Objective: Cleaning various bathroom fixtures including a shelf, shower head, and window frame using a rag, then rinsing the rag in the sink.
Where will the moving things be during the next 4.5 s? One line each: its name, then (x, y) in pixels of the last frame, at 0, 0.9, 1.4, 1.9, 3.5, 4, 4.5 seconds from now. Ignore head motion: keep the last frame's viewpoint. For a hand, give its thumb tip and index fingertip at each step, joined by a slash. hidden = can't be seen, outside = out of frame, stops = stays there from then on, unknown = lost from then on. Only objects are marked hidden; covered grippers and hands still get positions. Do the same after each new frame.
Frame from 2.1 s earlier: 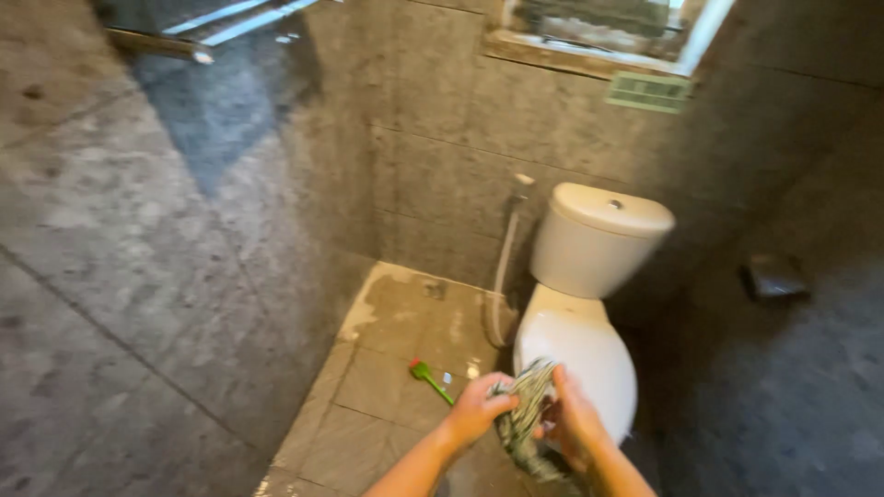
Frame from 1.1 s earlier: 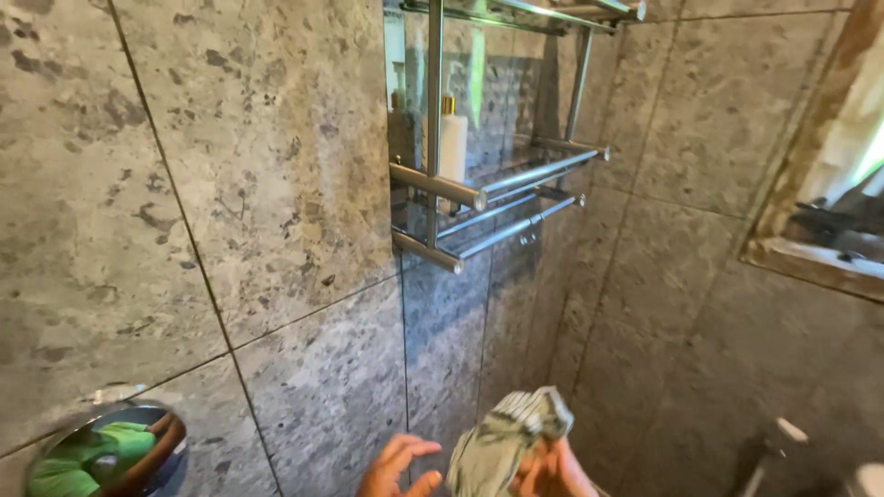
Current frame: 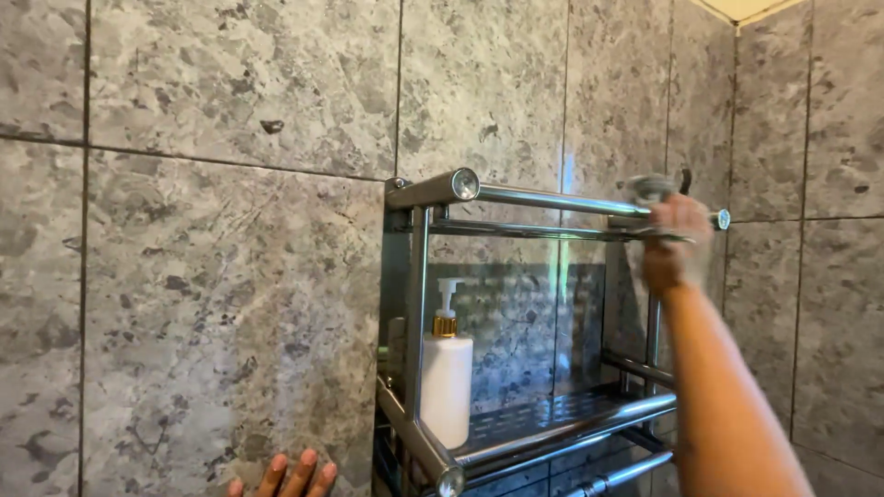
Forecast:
striped green-grey rag: (649, 200) (534, 215) (671, 216) (630, 207) hidden hidden (686, 156)
right hand: (639, 214)/(643, 212) (566, 183)/(558, 185) (672, 186)/(651, 195) (642, 222)/(637, 184) (483, 128)/(485, 145) (483, 192)/(485, 195) (667, 138)/(655, 139)

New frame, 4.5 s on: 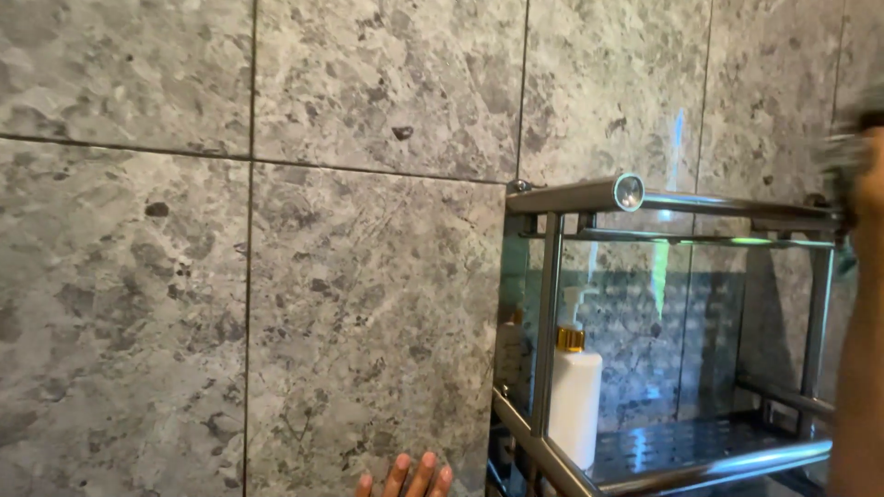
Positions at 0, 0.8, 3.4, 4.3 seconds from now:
striped green-grey rag: (849, 163) (712, 277) (822, 357) (706, 294)
white pump bottle with gold collar: (573, 400) (573, 400) (573, 400) (670, 369)
left hand: (446, 492)/(443, 469) outside/(447, 473) outside/(450, 474) outside/(455, 473)
right hand: (825, 144)/(807, 144) (739, 259)/(759, 255) (803, 362)/(828, 359) (660, 305)/(692, 309)

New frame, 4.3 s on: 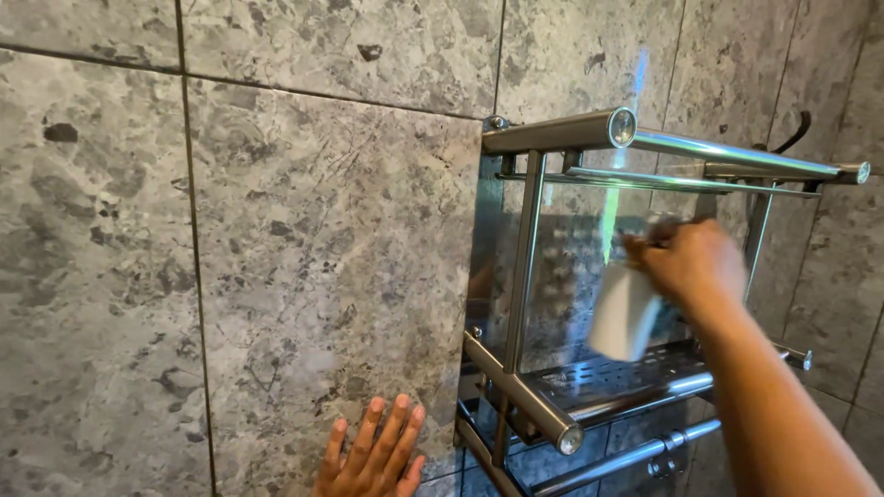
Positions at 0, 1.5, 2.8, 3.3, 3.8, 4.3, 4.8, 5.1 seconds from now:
striped green-grey rag: (663, 232) (552, 371) (616, 400) (712, 371) outside outside (584, 443) (568, 448)
white pump bottle with gold collar: (626, 304) (695, 309) stops
right hand: (619, 243)/(647, 246) (552, 384)/(533, 380) (630, 406)/(616, 380) (710, 377)/(700, 356) outside/(571, 481) outside (591, 436)/(594, 433) (566, 433)/(569, 426)

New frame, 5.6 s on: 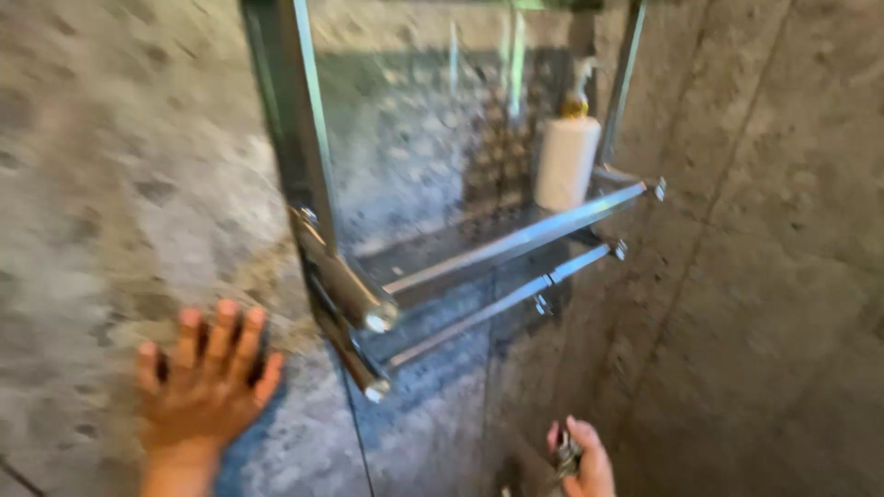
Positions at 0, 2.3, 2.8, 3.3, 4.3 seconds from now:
striped green-grey rag: (566, 454) hidden hidden hidden outside
right hand: (581, 418)/(570, 416) (615, 136)/(613, 110) unknown

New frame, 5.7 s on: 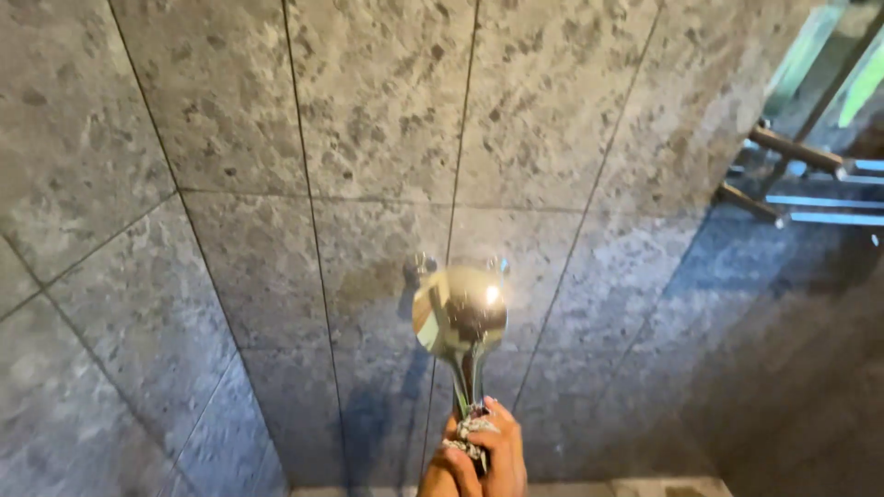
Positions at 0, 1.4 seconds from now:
striped green-grey rag: (470, 435) (390, 489)
chrome handheld shower head: (461, 315) (438, 393)
left hand: (455, 389)/(474, 379) outside/(381, 496)
right hand: (459, 448)/(476, 440) outside/(407, 475)

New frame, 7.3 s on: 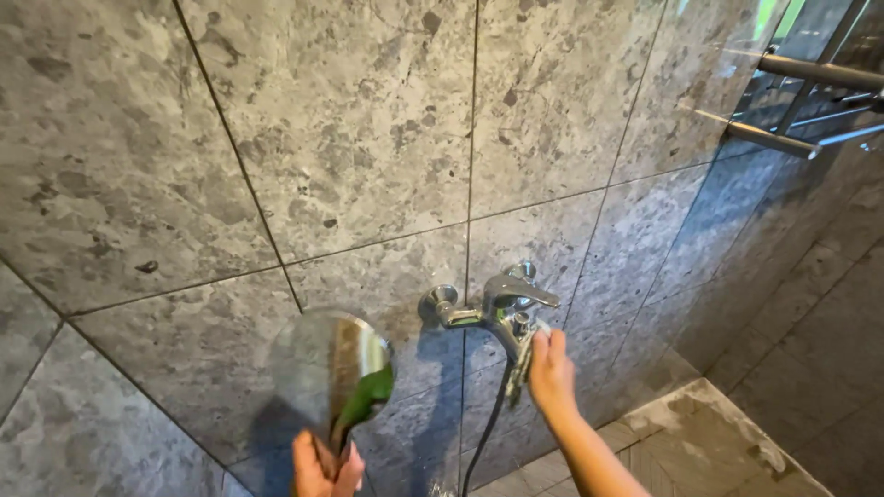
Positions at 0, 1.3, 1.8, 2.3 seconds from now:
striped green-grey rag: (525, 358) outside outside hidden
chrome handheld shower head: (336, 370) (497, 271) (484, 280) hidden
left hand: (367, 450)/(334, 435) (456, 290)/(455, 272) (450, 272)/(438, 282) unknown
right hand: (540, 341)/(545, 339) outside unknown

